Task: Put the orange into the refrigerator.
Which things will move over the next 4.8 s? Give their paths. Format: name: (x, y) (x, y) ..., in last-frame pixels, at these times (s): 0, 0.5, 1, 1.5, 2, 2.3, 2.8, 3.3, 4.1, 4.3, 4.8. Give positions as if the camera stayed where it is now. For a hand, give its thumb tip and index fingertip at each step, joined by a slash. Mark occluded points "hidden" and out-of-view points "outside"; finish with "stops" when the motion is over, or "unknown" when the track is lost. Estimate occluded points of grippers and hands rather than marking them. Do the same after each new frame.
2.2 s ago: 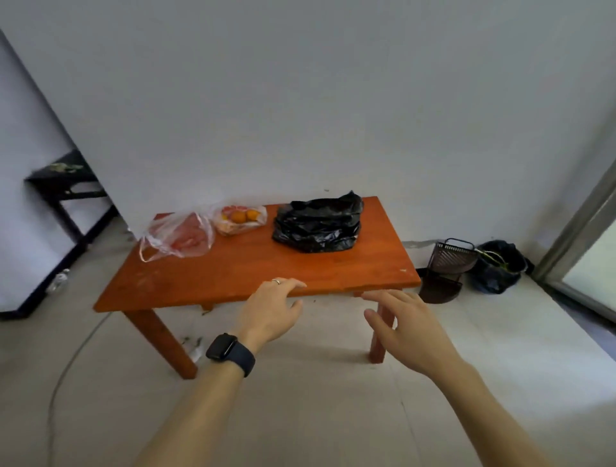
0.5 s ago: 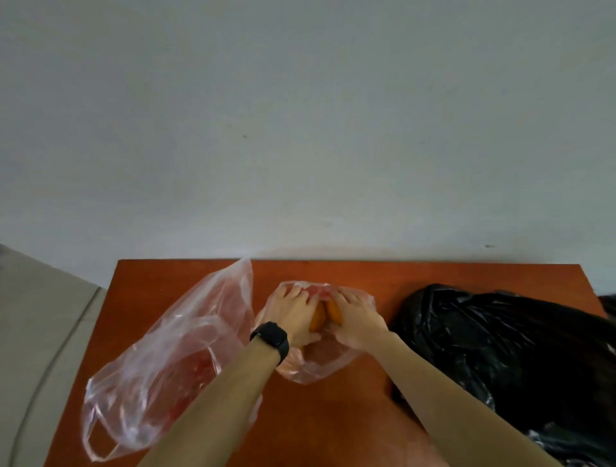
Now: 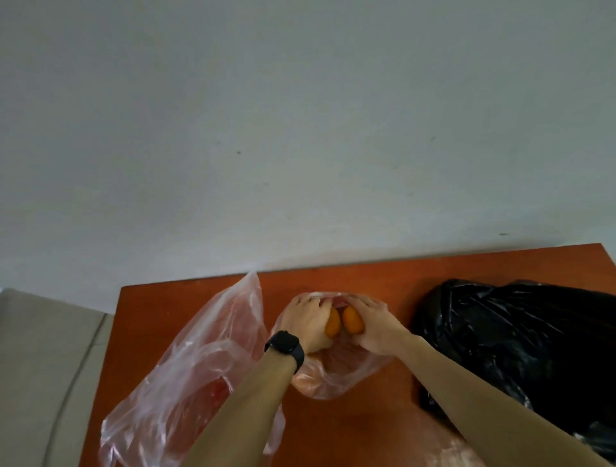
orange: (330, 322) (384, 351) outside hidden hidden hidden hidden hidden hidden hidden hidden
orange: (353, 321) (460, 390) hidden hidden hidden hidden hidden hidden hidden hidden hidden
left hand: (331, 337)/(331, 299) (410, 388)/(405, 333) outside unknown
right hand: (339, 336)/(342, 296) (444, 427)/(457, 367) unknown

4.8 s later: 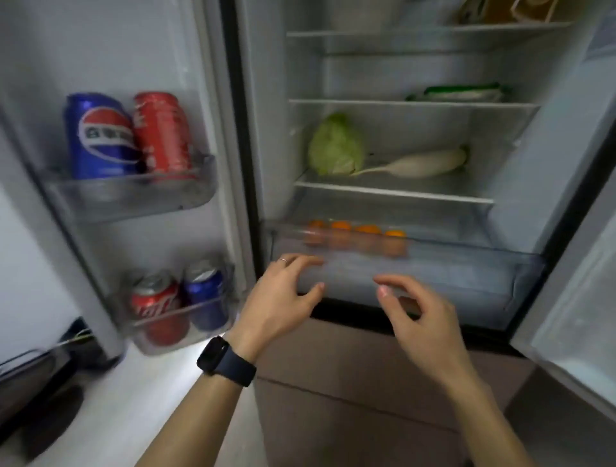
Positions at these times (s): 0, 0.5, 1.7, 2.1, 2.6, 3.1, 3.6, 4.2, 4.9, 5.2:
left hand: (322, 285)/(323, 262) outside unknown
right hand: (381, 291)/(374, 284) outside unknown

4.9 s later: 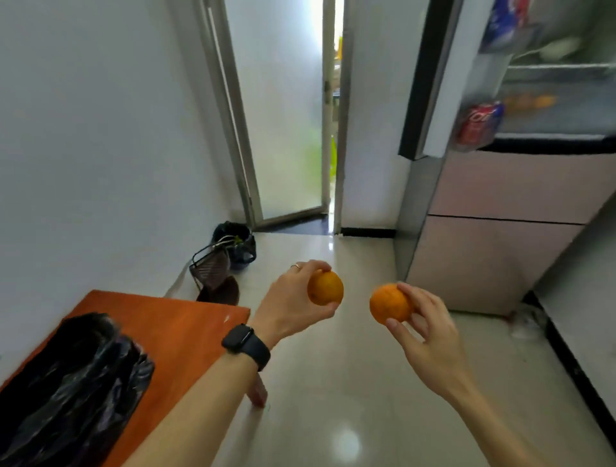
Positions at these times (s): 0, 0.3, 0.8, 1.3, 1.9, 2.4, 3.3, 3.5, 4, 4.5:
yellowish orange: (325, 287) (463, 210) (584, 88) outside (597, 66) (584, 82) (581, 85) (585, 71) stops
orange: (390, 303) (521, 223) outside outside outside (599, 92) (596, 86) (607, 67) stops
left hand: (340, 305)/(329, 265) (466, 234)/(461, 197) (580, 115)/(581, 85) outside (583, 83)/(584, 70) (576, 98)/(572, 92) (571, 102)/(564, 92) (577, 77)/(571, 74) (525, 70)/(513, 67) (524, 62)/(511, 67)
right hand: (386, 324)/(398, 286) (510, 242)/(531, 208) outside outside outside (589, 101)/(589, 98) (585, 96)/(578, 93) (596, 67)/(594, 63) (580, 89)/(585, 82) (571, 80)/(578, 76)

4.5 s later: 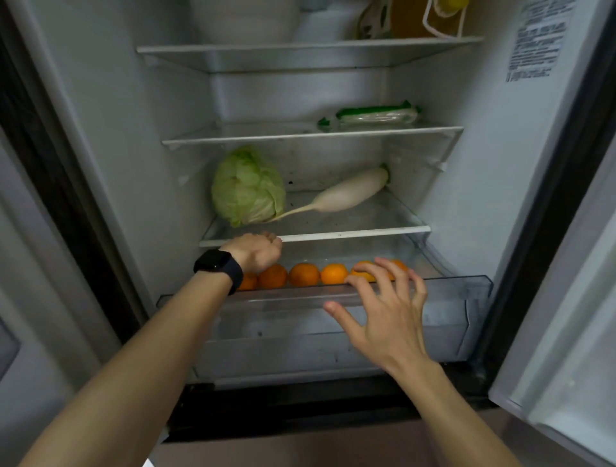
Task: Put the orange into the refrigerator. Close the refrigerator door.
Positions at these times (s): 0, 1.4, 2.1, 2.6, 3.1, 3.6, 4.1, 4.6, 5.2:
clear plastic fridge drawer: (325, 330) (317, 268) (384, 290) stops
left fridge door with can shelves: (38, 289) (38, 289) (38, 289) (38, 289) (38, 289) outside hidden outside outside
left hand: (274, 237)/(269, 236) (284, 253)/(270, 244) (272, 399)/(262, 356) outside outside outside outside outside outside/(199, 390)
right hand: (330, 302)/(348, 284) (324, 250)/(335, 234) (363, 396)/(355, 362) outside outside outside outside outside outside/(325, 429)

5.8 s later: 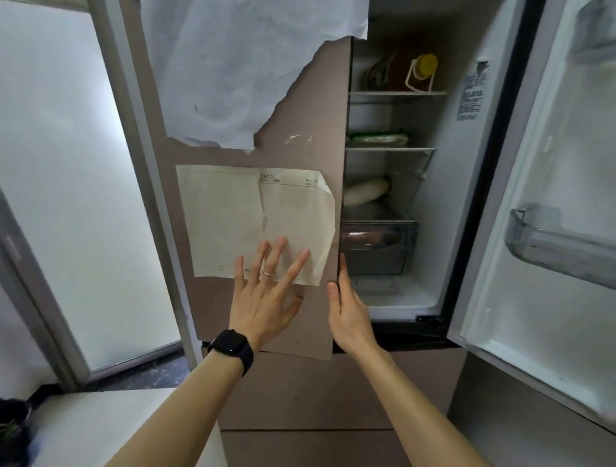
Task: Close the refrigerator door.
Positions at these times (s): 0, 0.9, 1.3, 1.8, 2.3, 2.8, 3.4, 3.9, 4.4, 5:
left fridge door with can shelves: (252, 144) (384, 169) (384, 169) (384, 169) (384, 169) (384, 169) (238, 132) (261, 126) (260, 137) (268, 148)
right fridge door with empty shelves: (549, 183) (549, 183) (549, 183) outside outside outside (499, 143) (465, 139) (449, 139) (441, 146)
left hand: (300, 296)/(297, 249) (411, 362)/(440, 315) (609, 337)/outside outside (603, 321)/(592, 248) (388, 286)/(372, 221) (343, 261)/(320, 199) (336, 259)/(310, 200) (335, 251)/(306, 200) (349, 239)/(311, 196)
right hand: (330, 281)/(342, 253) (513, 412)/(515, 373) outside outside outside (528, 349)/(562, 342) (401, 303)/(454, 265) (357, 278)/(387, 243) (356, 265)/(370, 232) (358, 262)/(369, 231)

